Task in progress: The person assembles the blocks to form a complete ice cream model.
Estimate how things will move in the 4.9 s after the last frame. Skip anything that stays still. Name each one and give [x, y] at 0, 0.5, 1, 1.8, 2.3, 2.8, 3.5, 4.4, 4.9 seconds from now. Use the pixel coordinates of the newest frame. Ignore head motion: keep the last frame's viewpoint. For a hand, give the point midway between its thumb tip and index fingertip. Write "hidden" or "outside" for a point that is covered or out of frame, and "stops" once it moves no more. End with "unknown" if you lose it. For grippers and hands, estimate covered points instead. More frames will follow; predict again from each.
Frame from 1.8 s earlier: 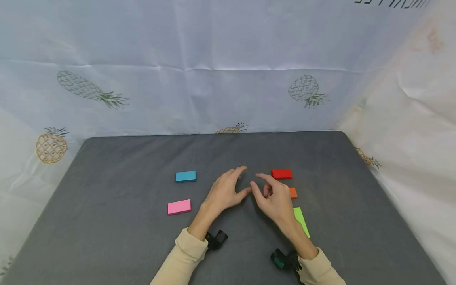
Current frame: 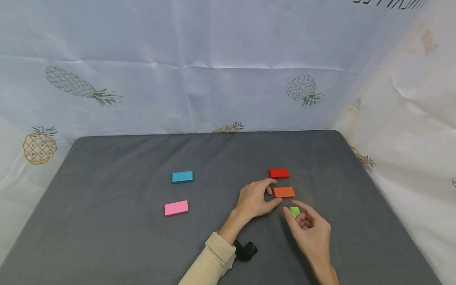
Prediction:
orange block: [284, 192] [284, 192] [284, 192] [284, 192] [284, 192] [284, 192] [283, 193] [276, 193] [270, 194]
long lime green block: [296, 212] [296, 212] [296, 212] [296, 212] [298, 221] [297, 221] [292, 223] [286, 222] [277, 225]
left hand: [280, 192] [280, 192] [281, 192] [282, 194] [282, 195] [282, 195] [281, 196] [274, 197] [268, 197]
right hand: [289, 208] [305, 219] [303, 223] [298, 226] [297, 226] [297, 226] [291, 227] [284, 227] [275, 228]

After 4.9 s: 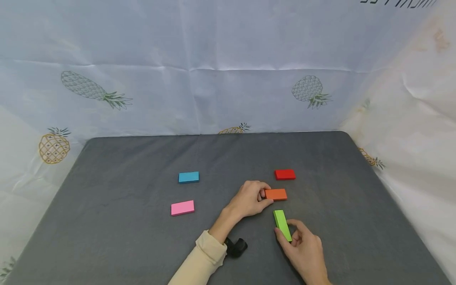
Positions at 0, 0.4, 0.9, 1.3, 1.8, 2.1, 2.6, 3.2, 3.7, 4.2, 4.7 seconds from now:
orange block: [276, 195] [270, 195] [258, 196] [250, 196] [245, 198] stops
long lime green block: [282, 226] [275, 226] [268, 226] [261, 226] [253, 226] [251, 225] [250, 224] [249, 223] [249, 223] [247, 221] [246, 219]
left hand: [274, 198] [267, 199] [254, 200] [247, 201] [242, 202] stops
right hand: [281, 229] [273, 231] [266, 231] [258, 230] [251, 231] [249, 230] [247, 231] [248, 225] [246, 224] [244, 222] [243, 219]

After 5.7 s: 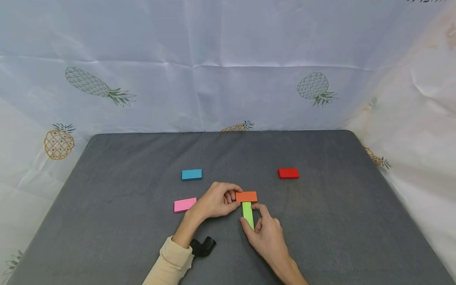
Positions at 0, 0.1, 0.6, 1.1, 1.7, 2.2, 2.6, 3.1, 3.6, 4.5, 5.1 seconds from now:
right hand: [245, 216] [246, 216] [245, 216] [246, 215] [246, 215] [245, 215] [247, 214] [262, 200] [271, 190] [281, 181] [289, 176]

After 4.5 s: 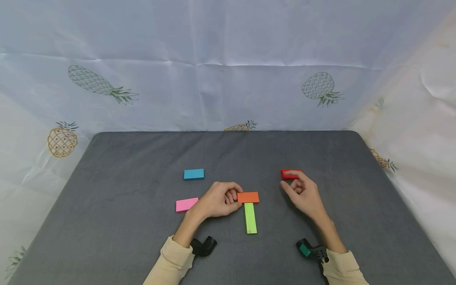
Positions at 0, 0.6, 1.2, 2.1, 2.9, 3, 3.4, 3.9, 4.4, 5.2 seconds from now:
right hand: [284, 182] [293, 177] [296, 175] [294, 176] [293, 177] [293, 177] [293, 178] [293, 178] [291, 179] [285, 180]

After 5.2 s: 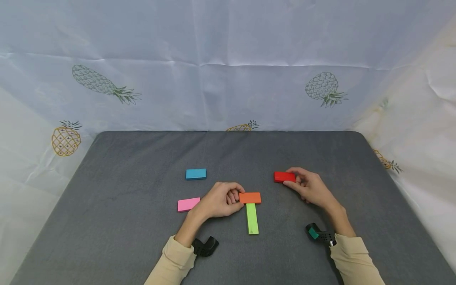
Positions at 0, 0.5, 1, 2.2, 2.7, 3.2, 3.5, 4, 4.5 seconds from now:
red block: [285, 177] [280, 178] [273, 179] [260, 182] [256, 183] stops
right hand: [288, 181] [282, 181] [274, 182] [260, 185] stops

